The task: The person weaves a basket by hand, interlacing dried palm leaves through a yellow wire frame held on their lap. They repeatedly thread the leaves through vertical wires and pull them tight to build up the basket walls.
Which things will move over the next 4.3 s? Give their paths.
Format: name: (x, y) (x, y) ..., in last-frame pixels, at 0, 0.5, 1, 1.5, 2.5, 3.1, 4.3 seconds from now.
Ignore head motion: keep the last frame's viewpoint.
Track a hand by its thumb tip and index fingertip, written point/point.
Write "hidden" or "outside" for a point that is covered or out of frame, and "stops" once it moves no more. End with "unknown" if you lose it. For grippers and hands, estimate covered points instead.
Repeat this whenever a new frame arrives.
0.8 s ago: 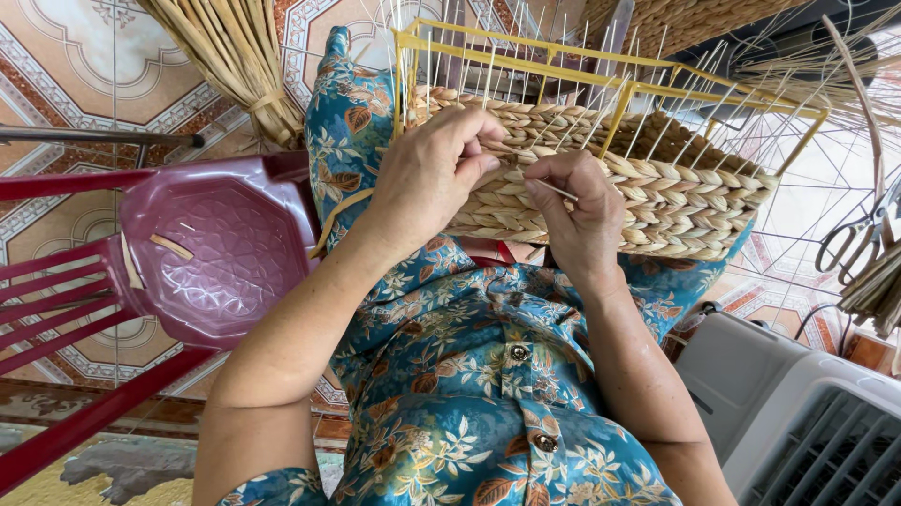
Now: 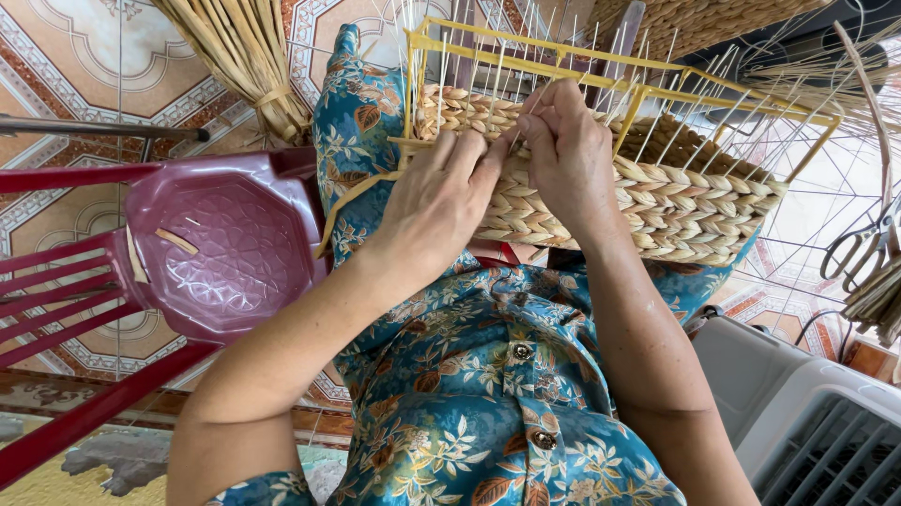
woven basket with yellow wire frame: (605, 171) (602, 165) (598, 161) (600, 165) (600, 164) (601, 168) (587, 169)
long pale dried leaf strand: (422, 145) (448, 110) (440, 25) (438, 103) (453, 94) (327, 170) (399, 49)
thin tan dried leaf strand: (349, 197) (349, 197) (349, 197) (349, 197) (294, 123) (309, 132) (297, 183)
left hand: (492, 193)/(497, 139) (428, 130)/(406, 94) (465, 101)/(457, 75) (486, 151)/(481, 156) (461, 148)/(431, 133) (461, 136)/(469, 104) (437, 126)/(430, 121)
right hand: (527, 116)/(535, 115) (485, 136)/(492, 130) (503, 133)/(507, 122) (495, 134)/(486, 122) (475, 126)/(479, 118) (468, 125)/(466, 115) (458, 127)/(460, 115)

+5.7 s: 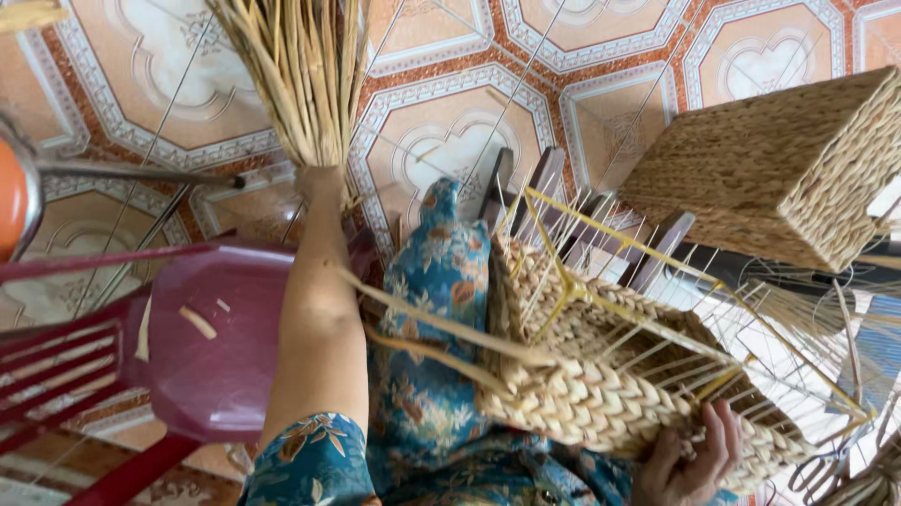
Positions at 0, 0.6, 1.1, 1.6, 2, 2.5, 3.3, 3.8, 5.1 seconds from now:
woven basket with yellow wire frame: (641, 365) (641, 361) (652, 346) (699, 352) (681, 385) (670, 428) (654, 345) (711, 367) (710, 312)
large tied bundle of pale dried leaves: (298, 77) (272, 38) outside outside outside (214, 362) (217, 376) (219, 384) (219, 384)
metal scissors: (828, 467) (828, 467) (828, 467) (828, 467) (828, 467) (828, 467) (840, 467) (852, 491) (854, 451)
left hand: (354, 149)/(316, 159) (366, 145)/(324, 153) (362, 91)/(397, 87) outside (209, 375)/(229, 324) (297, 345)/(304, 339) (551, 428)/(596, 408) (587, 439)/(627, 421) (573, 346)/(544, 316)
right hand: (676, 427)/(705, 413) (704, 420)/(735, 404) (683, 373)/(710, 354) (699, 367)/(723, 358) (683, 390)/(716, 381) (670, 432)/(723, 426) (829, 497)/(855, 487) outside/(871, 502) (844, 449)/(872, 442)

